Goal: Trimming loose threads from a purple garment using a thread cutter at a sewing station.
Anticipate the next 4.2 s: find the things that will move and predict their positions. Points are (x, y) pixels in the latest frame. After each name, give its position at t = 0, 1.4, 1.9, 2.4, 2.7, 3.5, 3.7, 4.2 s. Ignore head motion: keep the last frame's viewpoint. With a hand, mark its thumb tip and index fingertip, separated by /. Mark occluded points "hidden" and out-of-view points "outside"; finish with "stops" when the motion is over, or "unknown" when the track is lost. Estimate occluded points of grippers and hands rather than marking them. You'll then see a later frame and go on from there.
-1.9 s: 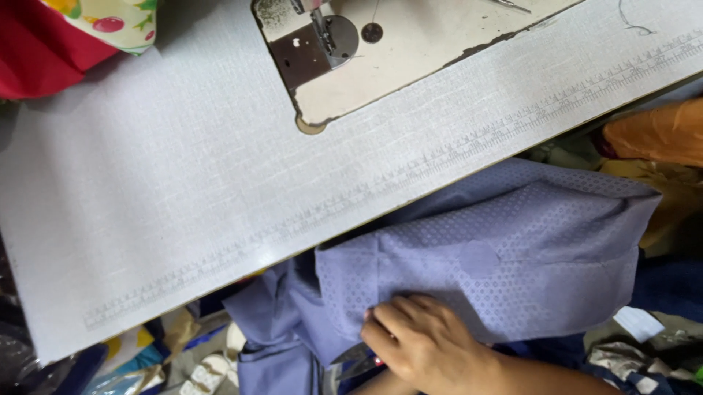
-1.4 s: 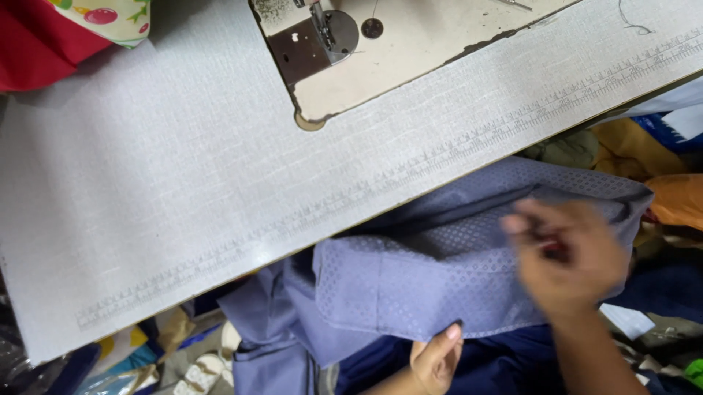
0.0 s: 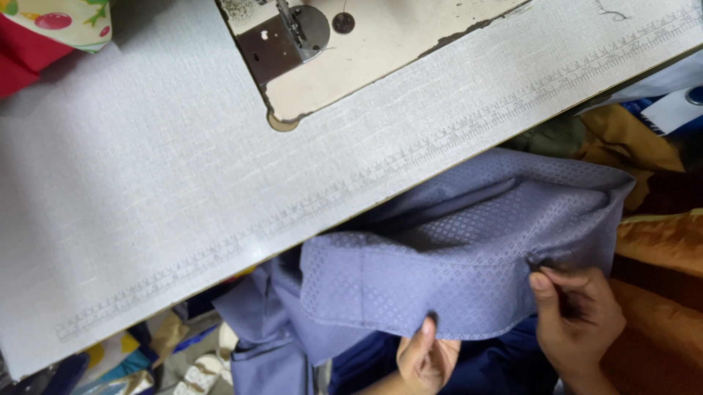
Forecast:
purple patterned garment: (439, 269) (423, 267) (433, 230) (424, 222) (426, 228) (446, 225) (449, 231) (443, 220)
red thread cutter: (556, 287) outside hidden hidden hidden hidden hidden hidden
left hand: (429, 323)/(427, 279) (373, 311)/(363, 271) (379, 230)/(394, 231) (388, 213)/(397, 211) (389, 213)/(395, 208) (390, 217)/(388, 238) (397, 228)/(391, 231) (388, 212)/(385, 232)
right hand: (540, 275)/(551, 280) outside unknown

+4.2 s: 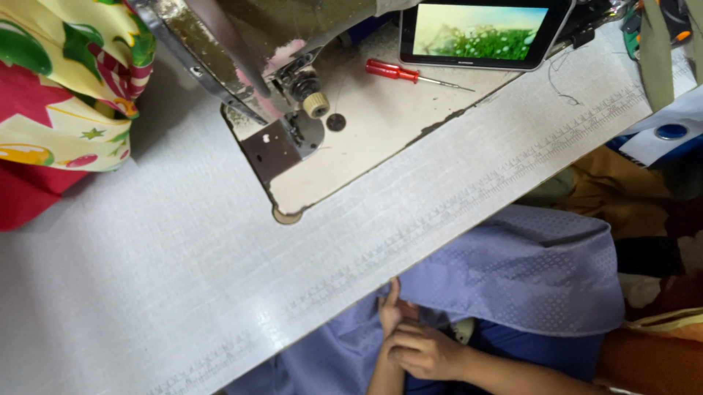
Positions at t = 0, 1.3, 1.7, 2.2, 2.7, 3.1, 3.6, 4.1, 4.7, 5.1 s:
purple patterned garment: (450, 280) (434, 281) stops
left hand: (395, 276)/(394, 296) (397, 273)/(393, 273) (397, 273)/(393, 280) (396, 274)/(390, 280) (396, 274)/(393, 276) (396, 273)/(392, 282) (396, 273)/(395, 273) stops
right hand: (392, 356)/(392, 357) (508, 307)/(508, 239) (513, 311)/(516, 242) (513, 309)/(521, 241) (523, 312)/(521, 240) (528, 311)/(519, 237) (521, 312)/(514, 230) (521, 315)/(514, 232) (520, 315)/(510, 231) (512, 314)/(515, 236)

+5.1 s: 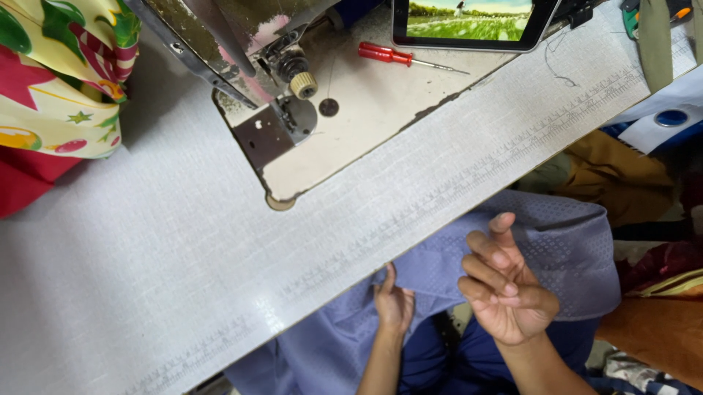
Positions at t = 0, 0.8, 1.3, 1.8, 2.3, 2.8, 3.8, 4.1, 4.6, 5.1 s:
right hand: (504, 299)/(507, 221) (507, 306)/(499, 223) (505, 295)/(491, 212) (492, 304)/(482, 210) (483, 310)/(482, 217) (514, 307)/(494, 214) (513, 311)/(488, 210) (514, 309)/(483, 207) (507, 310)/(477, 203) (502, 312)/(476, 202)

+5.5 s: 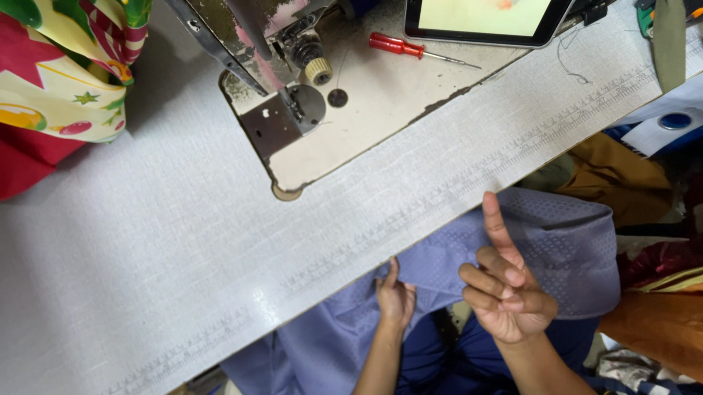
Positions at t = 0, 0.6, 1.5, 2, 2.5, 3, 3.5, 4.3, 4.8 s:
right hand: (505, 305)/(485, 198) (502, 305)/(488, 197) (507, 287)/(483, 195) (488, 271)/(487, 200) (495, 273)/(485, 197) (499, 277)/(475, 194) (501, 273)/(475, 193) (482, 287)/(473, 193) (493, 258)/(494, 244)

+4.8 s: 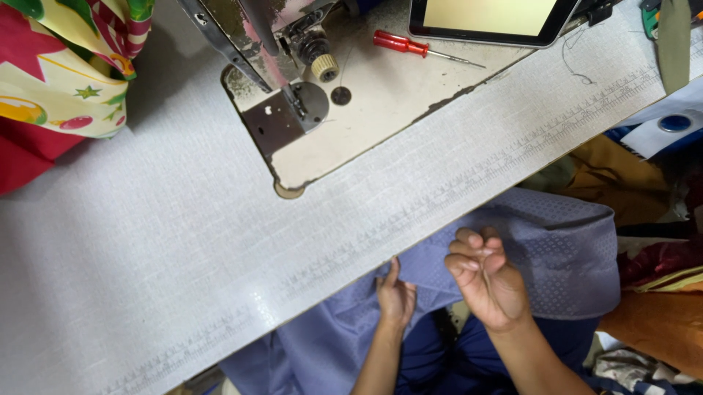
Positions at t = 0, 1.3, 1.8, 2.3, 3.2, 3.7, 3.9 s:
right hand: (497, 257)/(498, 244) (477, 262)/(489, 238) (488, 277)/(491, 250) (486, 275)/(494, 243) (498, 268)/(505, 228) (488, 271)/(498, 226) (489, 269)/(501, 224)

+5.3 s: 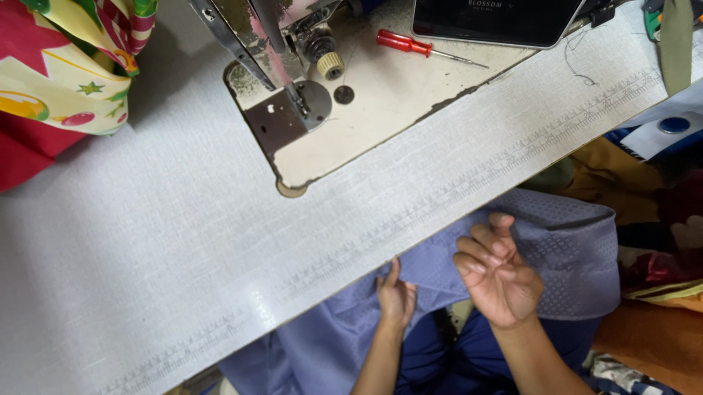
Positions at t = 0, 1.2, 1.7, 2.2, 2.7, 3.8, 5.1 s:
purple patterned garment: (434, 268) (434, 268) (434, 268) (434, 268) (434, 268) (412, 301) (417, 316)
red thread cutter: hidden hidden hidden hidden (653, 85) (526, 126) (486, 326)
left hand: (398, 258)/(399, 253) (398, 258)/(398, 257) (398, 258)/(397, 256) (398, 258)/(397, 257) (398, 258)/(398, 256) (423, 323)/(416, 295) (462, 320)/(448, 306)
right hand: (498, 271)/(509, 224) (500, 265)/(499, 211) (503, 274)/(500, 218) (509, 276)/(495, 217) (505, 266)/(492, 220) (496, 186)/(511, 125) (503, 322)/(476, 311)

